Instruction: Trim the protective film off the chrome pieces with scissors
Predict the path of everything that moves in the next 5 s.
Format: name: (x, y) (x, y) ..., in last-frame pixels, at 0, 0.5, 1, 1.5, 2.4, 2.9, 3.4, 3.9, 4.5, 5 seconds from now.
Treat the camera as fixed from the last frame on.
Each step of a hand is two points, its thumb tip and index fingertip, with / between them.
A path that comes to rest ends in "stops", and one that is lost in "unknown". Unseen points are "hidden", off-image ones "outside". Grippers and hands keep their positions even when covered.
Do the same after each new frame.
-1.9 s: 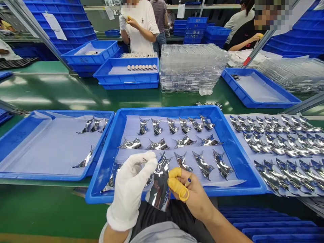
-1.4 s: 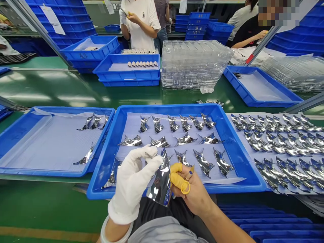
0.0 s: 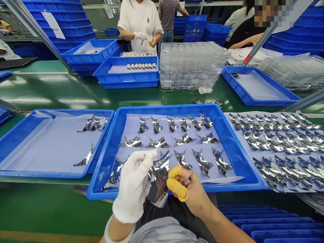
curved chrome piece: (159, 181) (163, 173) (162, 167) (125, 141) (128, 131) (129, 126) stops
curved chrome piece: (143, 125) (143, 125) (143, 125) (143, 125) (142, 123) (152, 170) (158, 173) (157, 170) (160, 171) (159, 172)
slim blue-tipped trimming tool: (189, 180) (188, 202) (182, 201) (180, 171) (183, 168) (180, 166) (188, 169) (186, 186) (186, 177) (188, 174)
left hand: (152, 155)/(152, 155) (148, 165)/(149, 158) (146, 164)/(148, 152) (127, 124)/(130, 124) (148, 114)/(144, 114) (155, 149)/(155, 147) (148, 158)/(148, 147) (167, 189)/(150, 149) (160, 164)/(156, 148) (170, 188)/(151, 148)
right hand: (162, 186)/(171, 187) (168, 182)/(165, 187) (172, 181)/(164, 178) (169, 166)/(162, 167) (175, 163)/(169, 162) (162, 168)/(163, 174) (169, 171)/(169, 176) (165, 180)/(165, 195) (164, 174)/(169, 185) (165, 172)/(171, 181)

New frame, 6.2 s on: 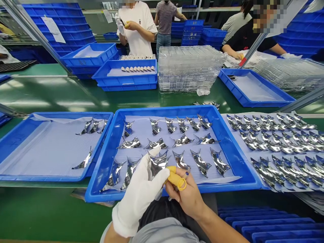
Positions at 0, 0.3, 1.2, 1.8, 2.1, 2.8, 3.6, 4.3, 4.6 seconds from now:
curved chrome piece: (158, 169) (159, 171) (158, 174) (163, 164) (162, 165) (160, 168) (156, 166) (156, 167) (154, 169)
slim blue-tipped trimming tool: (186, 175) (184, 172) (184, 171) (186, 166) (186, 166) (185, 168) (179, 173) (182, 172) (178, 177)
left hand: (165, 166)/(157, 149) (170, 180)/(158, 149) (152, 167)/(154, 154) (169, 174)/(167, 163) (165, 174)/(161, 165) (169, 180)/(166, 172) (163, 168)/(155, 163) (167, 181)/(164, 167) (162, 163)/(159, 164)
right hand: (166, 172)/(169, 187) (164, 172)/(171, 184) (164, 170)/(168, 179) (164, 165)/(171, 172) (164, 166)/(171, 172) (167, 172)/(171, 175) (163, 174)/(168, 185) (162, 173)/(164, 182) (158, 178)/(165, 187)

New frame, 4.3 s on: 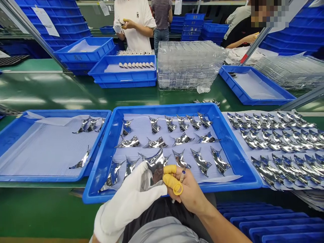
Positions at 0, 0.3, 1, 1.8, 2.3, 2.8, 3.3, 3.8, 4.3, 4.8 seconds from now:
curved chrome piece: (155, 168) (153, 170) (161, 169) (151, 171) (144, 173) (156, 175) (154, 185) (152, 187) (148, 183) (149, 184)
slim blue-tipped trimming tool: (183, 173) (179, 178) (184, 168) (177, 208) (179, 211) (180, 198) (186, 189) (175, 185) (179, 176) (181, 177)
left hand: (167, 183)/(164, 168) (162, 164)/(159, 164) unknown
right hand: (163, 175)/(165, 184) (158, 180)/(166, 189) (166, 165)/(167, 172) (167, 187)/(157, 180) (170, 185)/(159, 176) (171, 181)/(161, 180) (159, 190)/(166, 194) (162, 177)/(163, 183) (160, 177)/(163, 181) (159, 180)/(162, 182)

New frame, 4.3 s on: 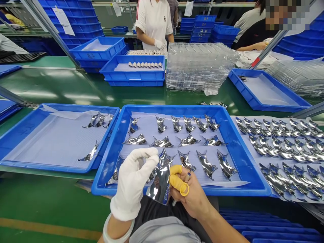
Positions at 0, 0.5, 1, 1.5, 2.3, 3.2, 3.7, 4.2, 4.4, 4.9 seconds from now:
curved chrome piece: (160, 180) (160, 180) (161, 183) (164, 180) (167, 176) (147, 159) (143, 120) (144, 123) stops
curved chrome piece: (161, 124) (161, 124) (161, 124) (161, 124) (161, 124) (161, 124) (161, 124) (159, 124) (153, 153) (161, 173)
slim blue-tipped trimming tool: (188, 176) (190, 177) (192, 176) (194, 183) (196, 201) (171, 156) (170, 146) (169, 138) (169, 135) (184, 191)
right hand: (169, 175)/(170, 180) (169, 178)/(170, 181) (168, 167)/(172, 178) (168, 181)/(171, 185) (173, 186)/(168, 193) (150, 154)/(157, 162) (142, 123)/(145, 121) (161, 120)/(161, 121) (154, 135)/(151, 138) (167, 181)/(169, 193)

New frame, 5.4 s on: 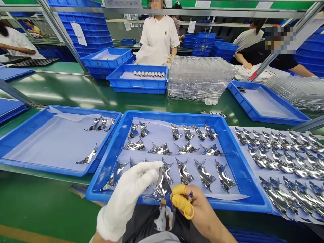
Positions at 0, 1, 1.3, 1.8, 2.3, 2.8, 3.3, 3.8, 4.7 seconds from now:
curved chrome piece: (163, 187) (163, 175) (161, 178) (163, 180) (157, 185) (156, 193) (156, 195) (159, 194) (154, 195)
slim blue-tipped trimming tool: (190, 197) (189, 207) (182, 214) (187, 209) hidden hidden hidden hidden hidden
left hand: (154, 171)/(158, 166) (159, 170)/(155, 158) (143, 169)/(148, 164) (151, 176)/(153, 165) (146, 174)/(152, 168) (147, 176)/(154, 172) (148, 178)/(154, 174) (151, 178)/(157, 172) (147, 179)/(153, 173)
right hand: (169, 198)/(179, 209) (178, 189)/(167, 194) (181, 194)/(164, 189) (176, 190)/(164, 179) (172, 184)/(158, 174) (166, 187)/(156, 198) (166, 188)/(154, 194) (165, 183)/(154, 192) (166, 188)/(150, 185)

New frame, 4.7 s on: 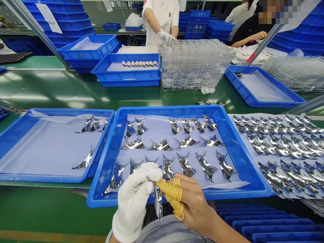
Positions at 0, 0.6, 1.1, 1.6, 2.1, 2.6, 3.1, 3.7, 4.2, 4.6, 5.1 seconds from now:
curved chrome piece: (158, 199) (159, 198) (156, 201) (157, 206) (156, 205) (156, 208) (156, 207) (158, 201) (157, 199) (157, 183) (155, 180)
slim blue-tipped trimming tool: hidden hidden hidden hidden hidden hidden hidden hidden hidden (183, 187) (180, 197)
left hand: (149, 183)/(155, 177) (151, 182)/(155, 176) (148, 181)/(154, 177) (149, 186)/(155, 181) (148, 184)/(154, 180) (149, 187)/(156, 181) (149, 185)/(155, 180) (149, 182)/(153, 177) (150, 179)/(154, 173) (150, 172)/(149, 165) (136, 165)/(144, 162)
right hand: (170, 190)/(153, 191) (167, 188)/(152, 188) (166, 195)/(152, 187) (167, 194)/(152, 190) (166, 196)/(152, 189) (165, 197)/(151, 190) (165, 196)/(151, 189) (165, 192)/(151, 190) (167, 188)/(152, 184) (168, 181)/(163, 184) (166, 188)/(162, 196)

